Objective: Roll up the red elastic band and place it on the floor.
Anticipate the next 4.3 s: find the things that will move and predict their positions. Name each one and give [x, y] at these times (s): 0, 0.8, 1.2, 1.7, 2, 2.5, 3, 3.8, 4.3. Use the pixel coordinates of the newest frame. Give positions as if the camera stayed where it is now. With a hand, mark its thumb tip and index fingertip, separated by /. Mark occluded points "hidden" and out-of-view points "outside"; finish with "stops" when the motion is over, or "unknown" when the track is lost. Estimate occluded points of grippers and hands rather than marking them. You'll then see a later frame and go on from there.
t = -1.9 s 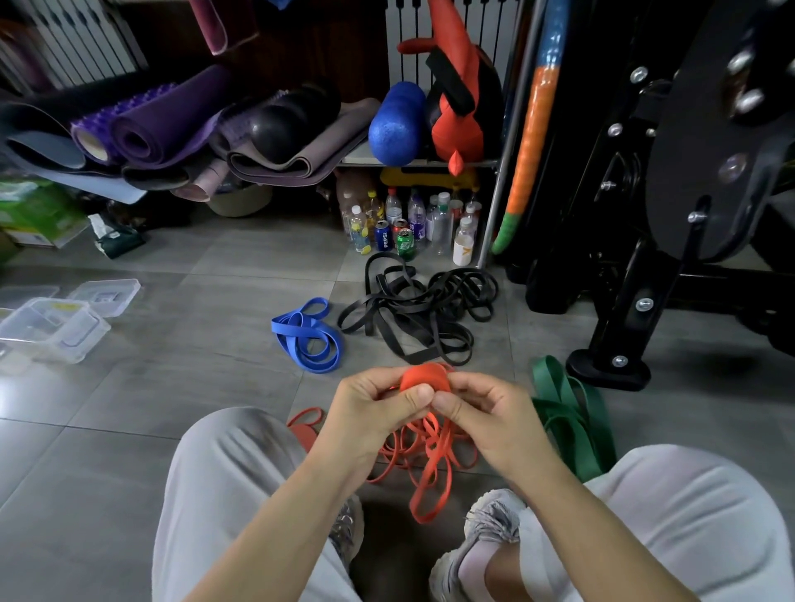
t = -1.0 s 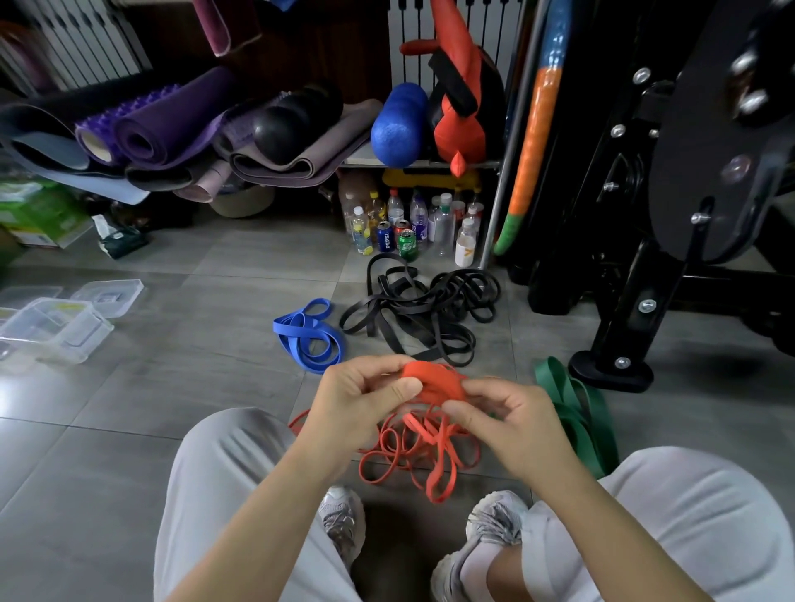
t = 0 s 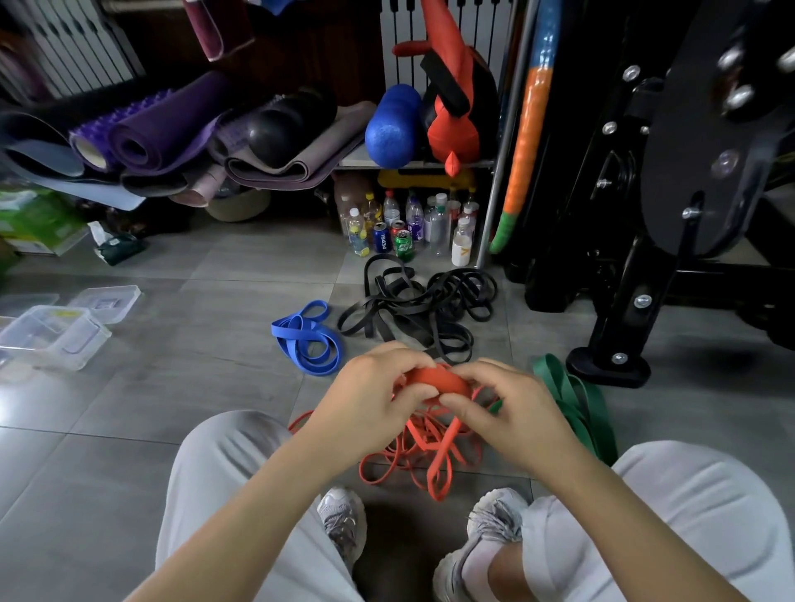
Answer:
bright red elastic band: [437, 382] [438, 384] [428, 367] [423, 343] [431, 338] [437, 355] [427, 331] [432, 346] [437, 348]
left hand: [431, 385]/[439, 377] [439, 394]/[449, 358] [415, 364]/[425, 353] [401, 346]/[408, 329] [415, 344]/[423, 328] [433, 351]/[445, 332] [413, 333]/[425, 313] [421, 350]/[429, 326] [425, 354]/[431, 335]
right hand: [437, 399]/[438, 383] [439, 398]/[441, 387] [433, 394]/[441, 381] [439, 367]/[442, 341] [445, 364]/[440, 344] [433, 368]/[432, 351] [437, 351]/[441, 332] [440, 364]/[441, 342] [449, 365]/[449, 344]

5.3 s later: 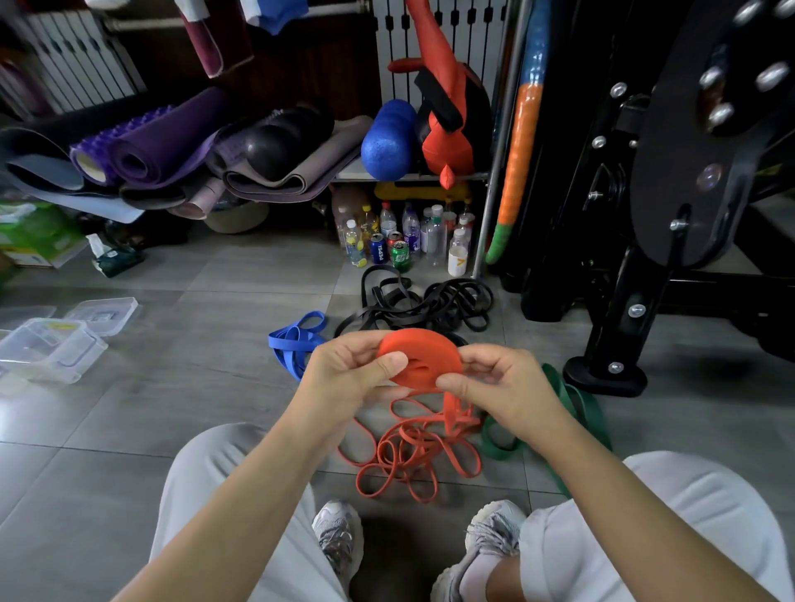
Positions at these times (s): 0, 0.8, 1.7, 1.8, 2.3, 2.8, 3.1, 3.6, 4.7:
bright red elastic band: [420, 359] [416, 377] [401, 347] [405, 354] [400, 332] [416, 366] [426, 388] [422, 398] [398, 302]
left hand: [405, 356]/[416, 338] [410, 375]/[420, 362] [401, 359]/[404, 333] [410, 362]/[414, 340] [398, 333]/[403, 315] [416, 365]/[423, 348] [423, 384]/[427, 369] [414, 397]/[416, 388] [397, 293]/[401, 266]
right hand: [434, 385]/[433, 367] [417, 389]/[418, 374] [413, 356]/[410, 345] [405, 360]/[404, 348] [424, 356]/[419, 330] [430, 377]/[426, 360] [437, 394]/[432, 380] [440, 407]/[435, 397] [449, 278]/[446, 268]

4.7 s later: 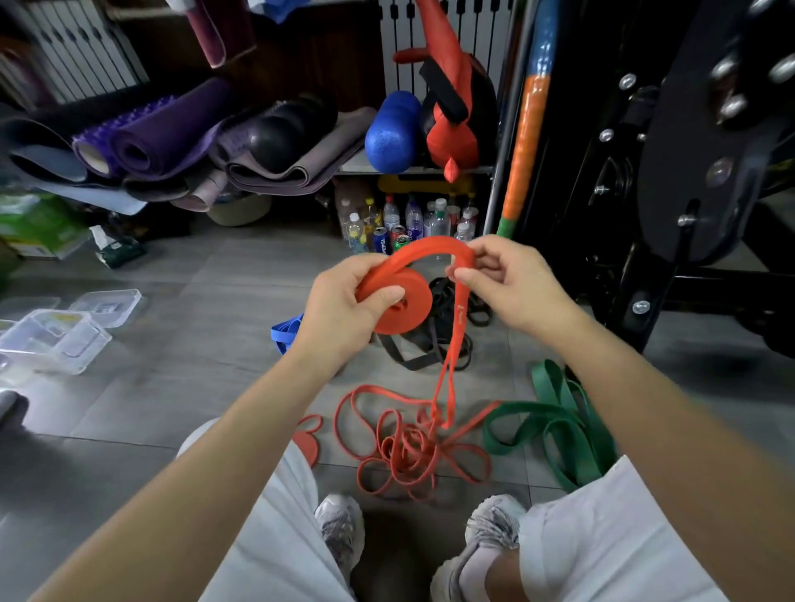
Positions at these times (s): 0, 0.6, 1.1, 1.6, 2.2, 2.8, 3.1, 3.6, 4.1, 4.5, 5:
bright red elastic band: [401, 298] [390, 300] [410, 332] [421, 340] [425, 356] [422, 363] [437, 382] [426, 343] [389, 327] [359, 305] [370, 355]
left hand: [400, 288]/[405, 261] [389, 290]/[389, 263] [414, 323]/[420, 300] [416, 321]/[421, 311] [424, 351]/[427, 340] [408, 363]/[412, 347] [435, 400]/[436, 357] [422, 340]/[425, 315] [386, 322]/[385, 300] [355, 301]/[348, 280] [367, 350]/[370, 331]
right hand: [452, 274]/[450, 263] [439, 312]/[432, 296] [433, 325]/[434, 307] [442, 358]/[441, 338] [433, 367]/[431, 348] [446, 383]/[446, 359] [440, 390]/[436, 379] [467, 419]/[471, 417] [483, 244]/[484, 233] [482, 349]/[474, 339] [475, 468]/[478, 454]

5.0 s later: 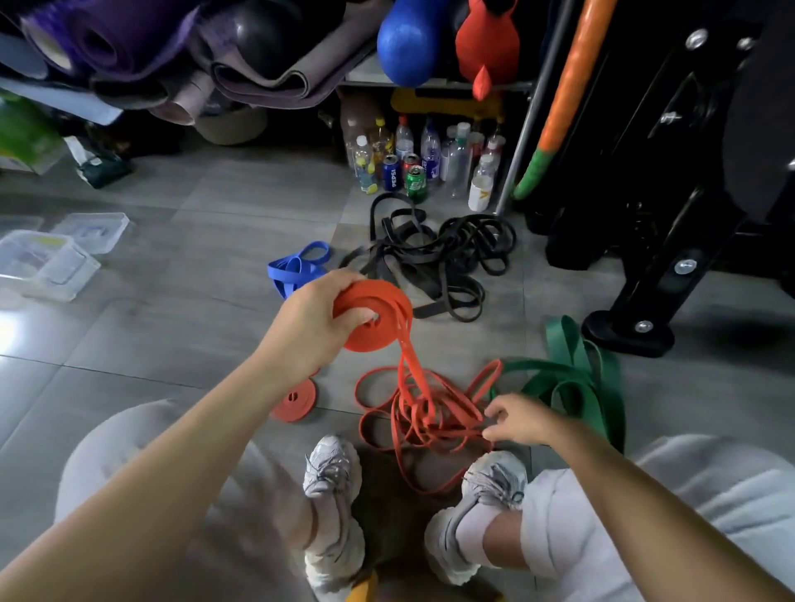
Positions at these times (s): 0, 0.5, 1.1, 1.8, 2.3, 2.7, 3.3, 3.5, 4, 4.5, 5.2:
bright red elastic band: [373, 315] [335, 282] [346, 269] [368, 316] [341, 332] [314, 343] [341, 320] [346, 324] [360, 341] [373, 347] [387, 329]
thin red elastic band: hidden [438, 402] [430, 412] [447, 271] [431, 185] [434, 217] [424, 392] stops
left hand: [370, 309]/[374, 287] [337, 288]/[335, 264] [348, 269]/[349, 248] [361, 311]/[366, 293] [333, 326]/[338, 313] [308, 338]/[311, 319] [332, 316]/[338, 299] [336, 318]/[343, 299] [367, 345]/[369, 326] [379, 342]/[378, 333] [371, 316]/[379, 299]
right hand: [482, 436]/[485, 419] [437, 403]/[428, 375] [420, 427]/[430, 419] [478, 223]/[475, 225] [464, 75]/[459, 86] [511, 76]/[505, 93] [345, 336]/[342, 291] [354, 339]/[353, 311] [377, 346]/[373, 325] [390, 349]/[388, 327] [426, 353]/[418, 333]

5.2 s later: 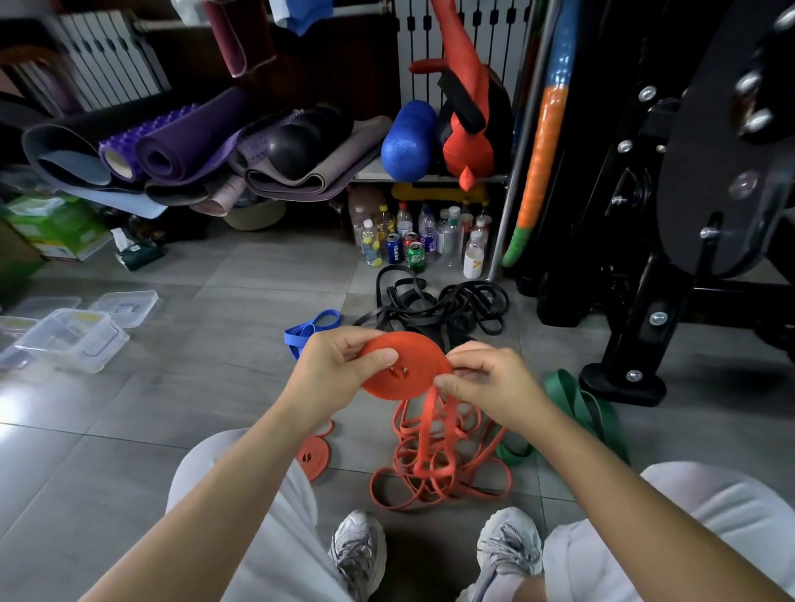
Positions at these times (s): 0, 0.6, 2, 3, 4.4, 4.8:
bright red elastic band: [404, 365] [400, 360] [424, 373] [362, 328] [412, 382] [419, 367]
left hand: [392, 354]/[397, 340] [395, 365]/[386, 324] [420, 354]/[422, 348] [356, 321]/[355, 286] [407, 377]/[424, 343] [417, 359]/[420, 323]
right hand: [435, 384]/[428, 369] [421, 378]/[421, 361] [440, 383]/[437, 364] [459, 431]/[464, 430] [422, 376]/[422, 358] [445, 386]/[440, 364]

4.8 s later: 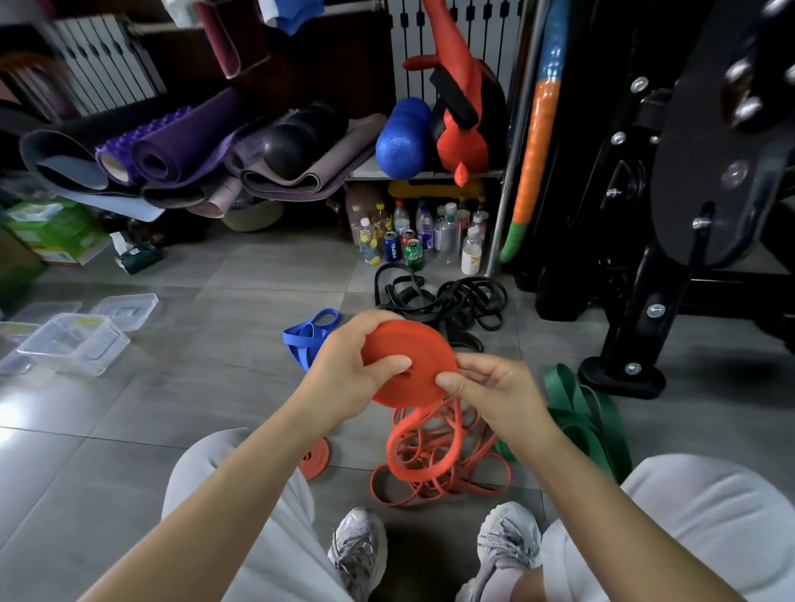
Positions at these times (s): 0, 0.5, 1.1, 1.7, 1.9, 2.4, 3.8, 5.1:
bright red elastic band: [409, 362] [433, 394] [411, 365] [413, 377] [420, 386] [397, 385] [326, 324] [349, 438]
left hand: [408, 355]/[408, 319] [424, 391]/[458, 338] [396, 354]/[409, 311] [416, 374]/[407, 340] [413, 376]/[410, 348] [394, 379]/[395, 358] [323, 316]/[313, 302] [343, 459]/[346, 442]
right hand: [436, 381]/[430, 359] [425, 390]/[430, 383] [439, 367]/[451, 347] [429, 368]/[438, 350] [415, 374]/[421, 358] [455, 366]/[459, 346] [353, 311]/[350, 288] [362, 436]/[361, 425]

